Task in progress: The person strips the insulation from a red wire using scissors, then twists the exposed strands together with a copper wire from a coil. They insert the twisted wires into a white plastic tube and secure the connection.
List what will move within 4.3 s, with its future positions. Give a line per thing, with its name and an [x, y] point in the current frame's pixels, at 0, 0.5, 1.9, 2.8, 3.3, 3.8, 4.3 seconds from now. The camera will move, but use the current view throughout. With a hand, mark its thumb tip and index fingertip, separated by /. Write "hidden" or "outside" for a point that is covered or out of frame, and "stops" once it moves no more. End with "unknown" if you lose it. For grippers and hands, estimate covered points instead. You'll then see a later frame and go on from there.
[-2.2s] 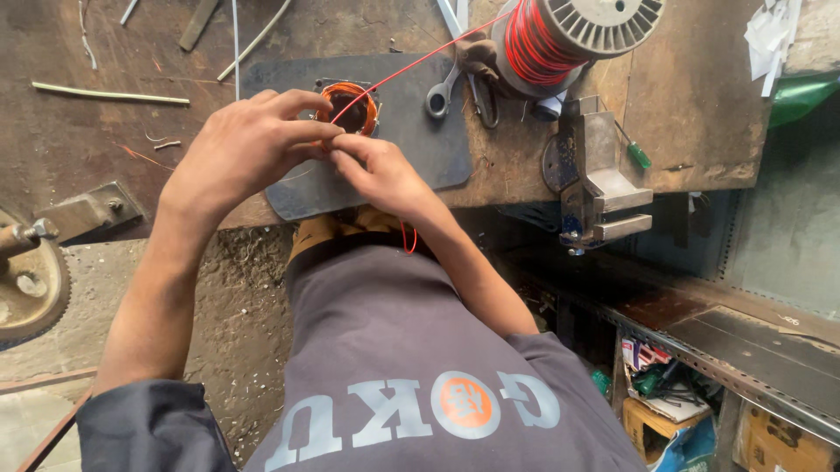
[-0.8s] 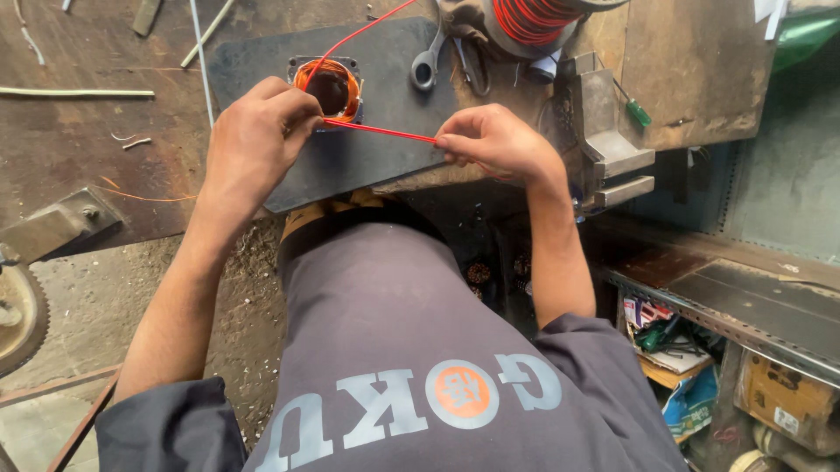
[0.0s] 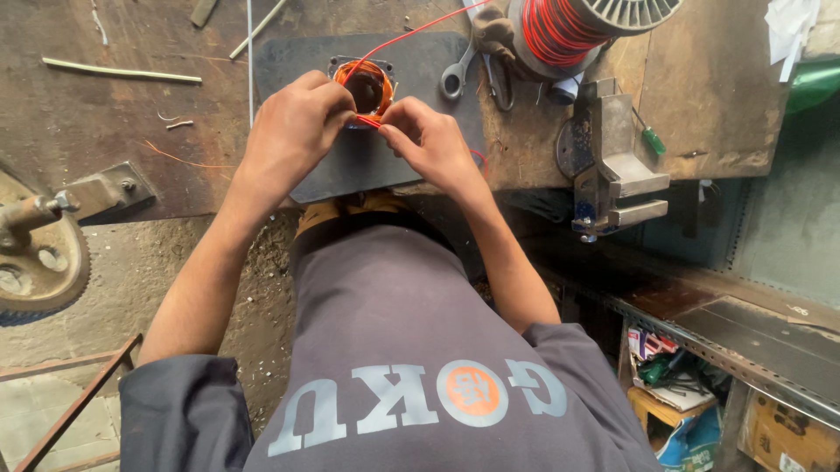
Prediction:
red wire piece: [371, 122] [400, 156] [409, 139] [364, 183] [300, 221] [372, 267] [540, 347]
spool of red and black wire: [575, 26] [575, 26] [575, 26] [575, 26] outside [762, 67] [670, 454]
large metal scissors: [472, 47] [472, 47] [473, 193] [492, 106] [486, 103] stops
left hand: [350, 114]/[346, 106] [384, 155]/[389, 145] [425, 135]/[423, 134] [426, 217]/[422, 207] [394, 242]/[390, 236] [457, 238]/[475, 223] [634, 346]/[658, 332]
right hand: [378, 127]/[383, 119] [405, 159]/[398, 154] [486, 256]/[451, 198] [478, 156]/[509, 95] outside [703, 100]/outside [576, 461]/outside

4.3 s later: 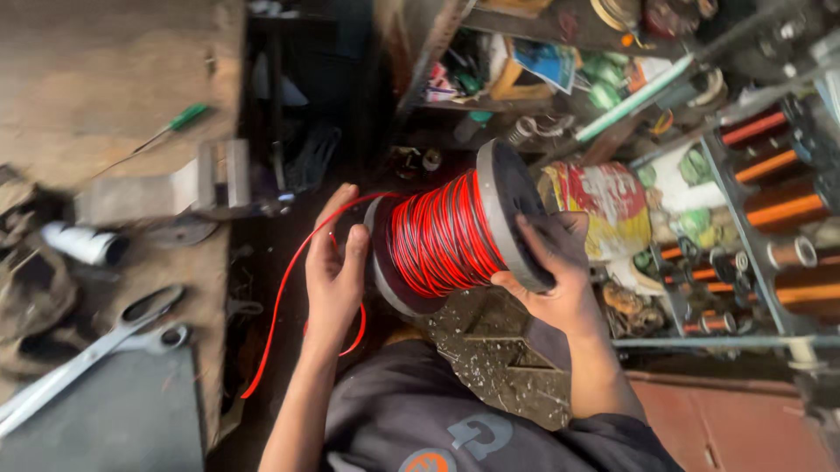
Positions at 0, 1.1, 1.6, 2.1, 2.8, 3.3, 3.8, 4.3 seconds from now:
red wire piece: [360, 330] [531, 31] [479, 150] [437, 94] [368, 301] [234, 405] [68, 455] [83, 376]
spool of red and black wire: [453, 233] [685, 27] hidden hidden hidden hidden hidden hidden
large metal scissors: [98, 351] [98, 351] [98, 351] [98, 351] [98, 351] [98, 351] [98, 351] [137, 323]
brown cloth rag: [33, 269] hidden hidden hidden hidden outside outside outside
left hand: [363, 229]/[356, 191] [589, 57]/[593, 29] [497, 102]/[495, 101] [444, 100]/[438, 98] [482, 287]/[480, 275] [332, 372]/[338, 355] [115, 383]/[79, 397] [100, 392]/[70, 405]
right hand: [488, 278]/[512, 217] [691, 48]/[729, 19] unknown

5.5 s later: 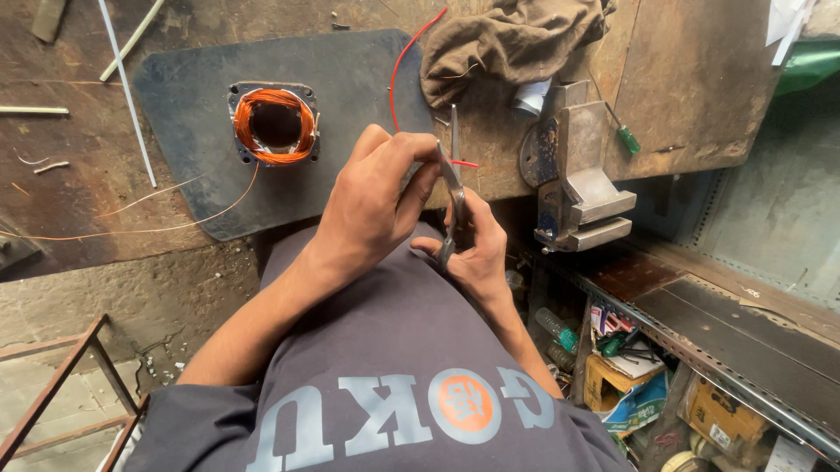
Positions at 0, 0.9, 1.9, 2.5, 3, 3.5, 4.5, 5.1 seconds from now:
red wire piece: [392, 94] [392, 99] [387, 105] [387, 134] [322, 232] [394, 228] [455, 96] [422, 116]
large metal scissors: [455, 190] [463, 184] [481, 86] [481, 86] [481, 86] [481, 86] [504, 120] [566, 172]
left hand: [435, 170]/[434, 150] [419, 173]/[420, 156] [398, 169]/[392, 156] [392, 220]/[384, 208] outside/[193, 470] [379, 133]/[403, 125] [439, 111]/[430, 91] [410, 119]/[403, 109]
right hand: [411, 248]/[454, 188] [451, 206]/[480, 169] [478, 161]/[487, 134] [437, 139]/[442, 87] [460, 97]/[448, 76] [405, 243]/[389, 228] [482, 186]/[500, 130] [526, 244]/[522, 156]

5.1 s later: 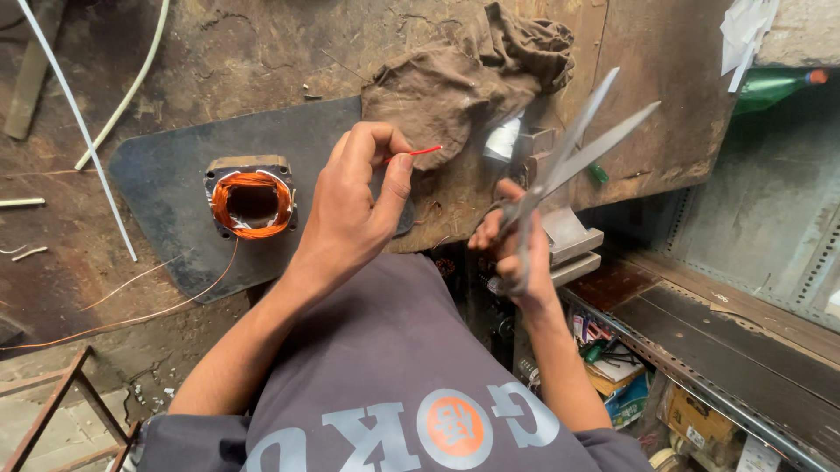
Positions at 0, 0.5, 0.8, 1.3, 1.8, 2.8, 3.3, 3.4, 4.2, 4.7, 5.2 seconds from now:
red wire piece: [417, 152] [466, 163] [461, 166] [447, 156] [430, 151] [421, 69] [317, 34] [275, 42] [420, 114] stops
large metal scissors: [535, 197] [460, 185] [461, 194] [469, 193] [486, 141] [477, 122] stops
short cream sleeve tube: [20, 202] [20, 202] [20, 202] [20, 202] [20, 202] [93, 158] [125, 138] [131, 135] [359, 201] [340, 187] [334, 212]
left hand: [408, 155]/[402, 146] [444, 163]/[438, 143] [444, 176]/[438, 157] [435, 179]/[429, 165] [419, 174]/[415, 160] [127, 245]/[91, 219] unknown
right hand: [506, 255]/[503, 180] [427, 229]/[458, 171] [432, 224]/[467, 171] [453, 212]/[485, 174] [454, 198]/[502, 146] [431, 92]/[425, 88] [313, 69]/[287, 42] [289, 116]/[253, 87] [390, 192]/[379, 177] [356, 198]/[342, 185] [349, 214]/[339, 213]

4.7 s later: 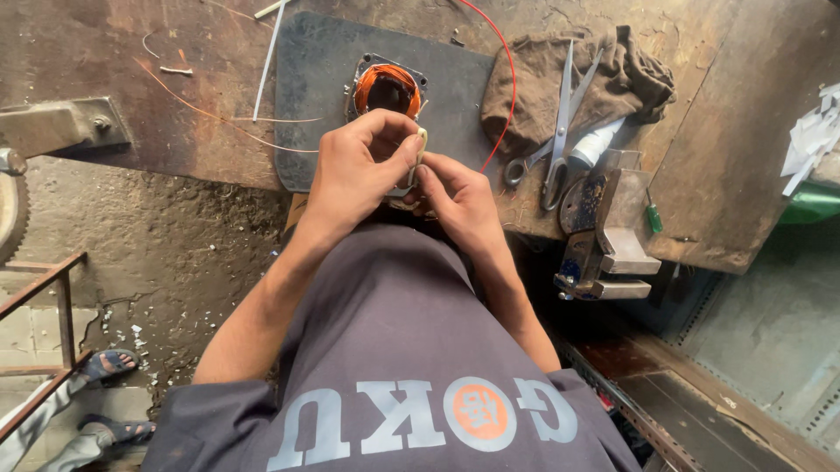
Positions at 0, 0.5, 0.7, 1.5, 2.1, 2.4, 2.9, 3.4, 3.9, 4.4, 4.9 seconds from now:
large metal scissors: [560, 131] [560, 131] [560, 131] [560, 131] [560, 131] [561, 139] [586, 202] [614, 184] [604, 198] [545, 199] [548, 204]
short cream sleeve tube: [419, 147] [403, 173] [401, 186] [389, 217] [452, 182] [486, 167] [561, 85] [588, 63] [623, 78] [618, 101] [597, 114]
left hand: [416, 142]/[415, 138] [403, 154]/[414, 141] [399, 166]/[410, 160] [385, 196]/[394, 194] [453, 170]/[459, 168] [497, 156]/[501, 153] [555, 93]/[557, 90] [576, 75]/[582, 61] [585, 85]/[619, 62] [575, 98]/[619, 80] [555, 115]/[587, 100]
right hand: [422, 171]/[409, 156] [408, 185]/[396, 184] [406, 193]/[391, 192] [395, 224]/[381, 227] [516, 174]/[570, 149] [507, 174]/[555, 148] [566, 264]/[520, 209] [624, 281]/[515, 209] [601, 295]/[500, 212] [509, 285]/[468, 218] [523, 296]/[467, 212]

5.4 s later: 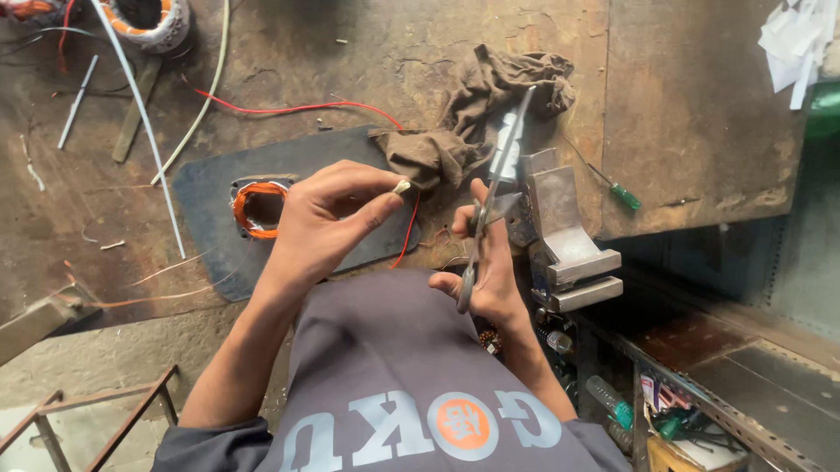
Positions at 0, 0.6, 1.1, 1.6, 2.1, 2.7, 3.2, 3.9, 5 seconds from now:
large metal scissors: [483, 216] [428, 237] [424, 230] [421, 212] [432, 218] [406, 232] [466, 111] [446, 140] [446, 140]
short cream sleeve tube: [399, 189] [380, 230] [410, 226] [400, 201] [389, 205] [389, 222] [395, 206] [377, 189] [424, 263]
left hand: [394, 204]/[398, 184] [385, 246]/[397, 210] [396, 235]/[399, 212] [375, 217]/[384, 191] [383, 210]/[382, 196] [369, 242]/[374, 224] [397, 211]/[391, 202] [384, 193]/[373, 178] [353, 189]/[349, 185]
right hand: [427, 296]/[471, 186] [397, 306]/[436, 202] [390, 298]/[435, 194] [395, 265]/[426, 186] [406, 280]/[444, 180] [384, 285]/[422, 198] [456, 158]/[499, 113] [420, 234]/[411, 229] [425, 262]/[418, 253]

